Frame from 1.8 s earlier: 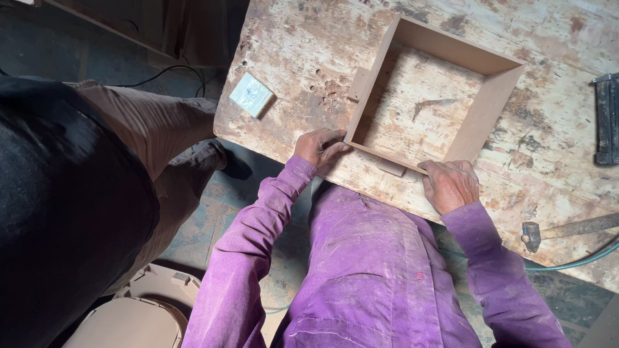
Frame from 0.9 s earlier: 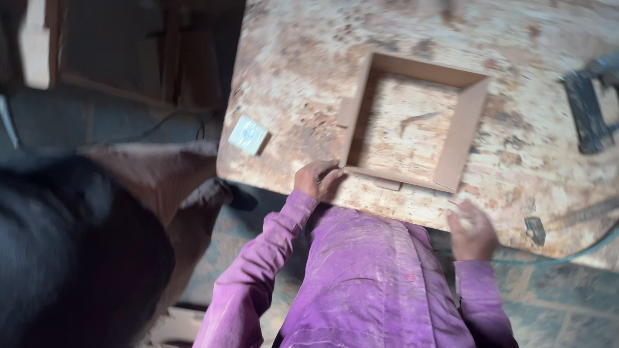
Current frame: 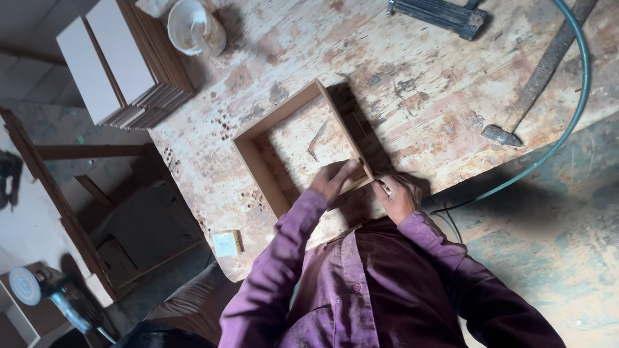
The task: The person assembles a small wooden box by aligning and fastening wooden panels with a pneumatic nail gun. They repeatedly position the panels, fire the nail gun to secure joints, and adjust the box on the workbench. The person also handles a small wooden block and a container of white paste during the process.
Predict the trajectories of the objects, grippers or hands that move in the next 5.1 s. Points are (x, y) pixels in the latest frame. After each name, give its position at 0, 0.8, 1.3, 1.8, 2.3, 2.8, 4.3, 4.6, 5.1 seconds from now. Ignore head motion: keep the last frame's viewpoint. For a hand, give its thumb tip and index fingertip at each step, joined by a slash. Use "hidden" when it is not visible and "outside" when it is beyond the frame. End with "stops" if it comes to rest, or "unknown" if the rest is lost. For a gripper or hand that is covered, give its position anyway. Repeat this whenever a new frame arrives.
open wooden box frame: (304, 150) (304, 148) (308, 147) (313, 146) stops
left hand: (352, 164)/(352, 167) (355, 158)/(358, 170) (357, 156)/(358, 166) (348, 173)/(370, 161) (357, 169)/(374, 161) (359, 169)/(374, 161) (370, 185)/(375, 157) stops
right hand: (375, 184)/(380, 180) (373, 183)/(374, 174) (375, 180)/(376, 171) (378, 182)/(384, 171) (378, 180)/(379, 174) (378, 179)/(382, 170) (378, 183)/(378, 175) (381, 182)/(382, 167) (374, 187)/(378, 175)

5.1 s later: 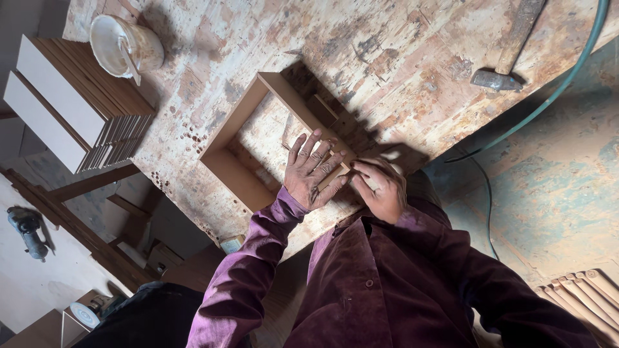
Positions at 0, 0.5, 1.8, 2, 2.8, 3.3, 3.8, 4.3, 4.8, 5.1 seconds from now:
open wooden box frame: (277, 147) (273, 150) (285, 136) (289, 137) (285, 136) (286, 137) stops
gray and red pneumatic nail gun: hidden outside (443, 160) (432, 163) (423, 163) (424, 166) (419, 171) (439, 101) (436, 107) (436, 107)
right hand: (355, 177)/(356, 163) (410, 108)/(417, 92) (460, 146)/(433, 169) (445, 146)/(416, 173) (436, 141)/(415, 171) (437, 143)/(420, 177) (436, 148)/(434, 178) (449, 66)/(447, 85) (359, 171)/(360, 156) (360, 169)/(362, 157)

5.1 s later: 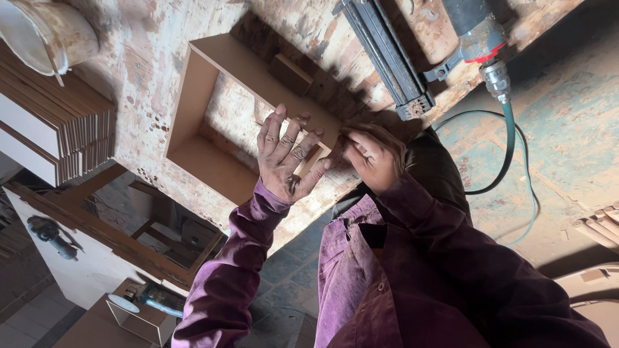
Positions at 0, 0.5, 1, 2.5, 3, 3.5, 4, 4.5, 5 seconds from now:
gray and red pneumatic nail gun: (437, 43) (437, 43) (437, 43) (427, 22) (429, 103) (430, 134) (420, 132) stops
right hand: (347, 141)/(347, 127) (338, 154)/(339, 140) (348, 149)/(352, 123) (437, 13)/outside (454, 70)/(415, 86) (427, 99)/(407, 145) (413, 102)/(401, 147) (411, 101)/(396, 146) (412, 101)/(394, 146)

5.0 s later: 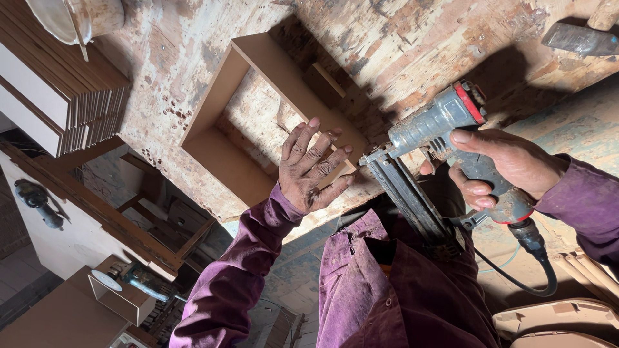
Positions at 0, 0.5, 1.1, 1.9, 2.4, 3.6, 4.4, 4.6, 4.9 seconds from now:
open wooden box frame: (270, 124) (272, 125) (277, 125) (273, 122) (273, 122) (283, 141) (283, 184) stops
gray and red pneumatic nail gun: (450, 163) (448, 163) (450, 151) (447, 147) (443, 161) (536, 248) (384, 211) (374, 209) (369, 204)
left hand: (351, 177)/(349, 150) (351, 176)/(348, 148) (351, 178)/(347, 149) (353, 179)/(348, 150) (352, 178)/(347, 149) (350, 180)/(347, 149) (344, 189)/(348, 156) stops
right hand: (453, 136)/(422, 173) (453, 138)/(431, 174) (453, 123)/(428, 154) (444, 119)/(426, 154) (453, 136)/(426, 169) (541, 249)/(526, 258) (429, 234)/(379, 212) (413, 236)/(364, 211) (407, 229)/(360, 207)

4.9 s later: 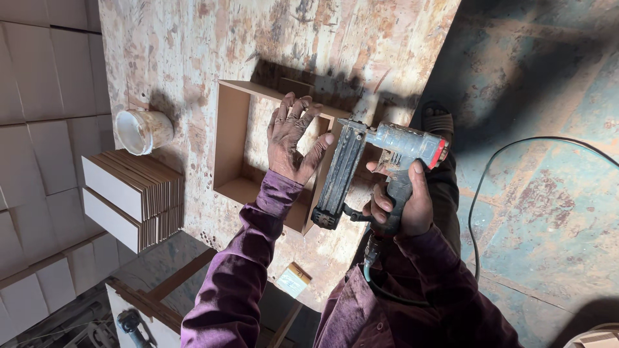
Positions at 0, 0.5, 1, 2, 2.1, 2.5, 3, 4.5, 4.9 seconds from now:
open wooden box frame: (280, 155) (277, 154) (276, 154) (277, 152) (277, 152) (278, 151) (278, 153) (254, 156) (260, 157)
gray and red pneumatic nail gun: (383, 169) (382, 168) (383, 167) (386, 159) (386, 160) (387, 159) (384, 166) (574, 222) (483, 54)
left hand: (332, 137)/(318, 108) (332, 138)/(318, 108) (331, 139)/(319, 109) (330, 139)/(318, 108) (330, 139)/(318, 107) (331, 138)/(319, 108) (330, 138)/(318, 108) (251, 146)/(226, 121) (219, 127)/(208, 118)
right hand: (425, 164)/(368, 168) (423, 163)/(366, 167) (423, 163)/(370, 170) (422, 148)/(375, 158) (422, 148)/(375, 158) (424, 150)/(379, 160) (423, 157)/(371, 165) (569, 209)/(562, 219) (476, 54)/(476, 63)

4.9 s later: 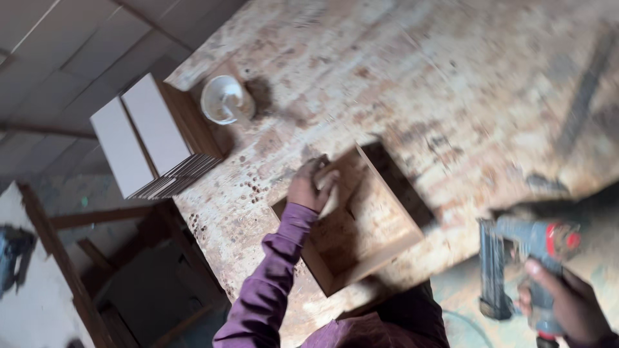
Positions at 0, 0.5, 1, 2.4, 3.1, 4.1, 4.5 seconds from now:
open wooden box frame: (348, 218) (347, 209) (336, 198) (333, 195) (333, 195) (336, 195) (331, 191)
gray and red pneumatic nail gun: (530, 266) (472, 99) (468, 103) stops
left hand: (335, 174)/(325, 156) (354, 157)/(341, 153) (349, 149)/(346, 141) (362, 149)/(338, 142) (364, 142)/(339, 146) stops
right hand: (531, 266)/(519, 265) (475, 83)/(476, 90) (364, 154)/(357, 136) (368, 162)/(359, 140) (366, 164)/(356, 139) (381, 164)/(352, 129) (384, 141)/(361, 118)

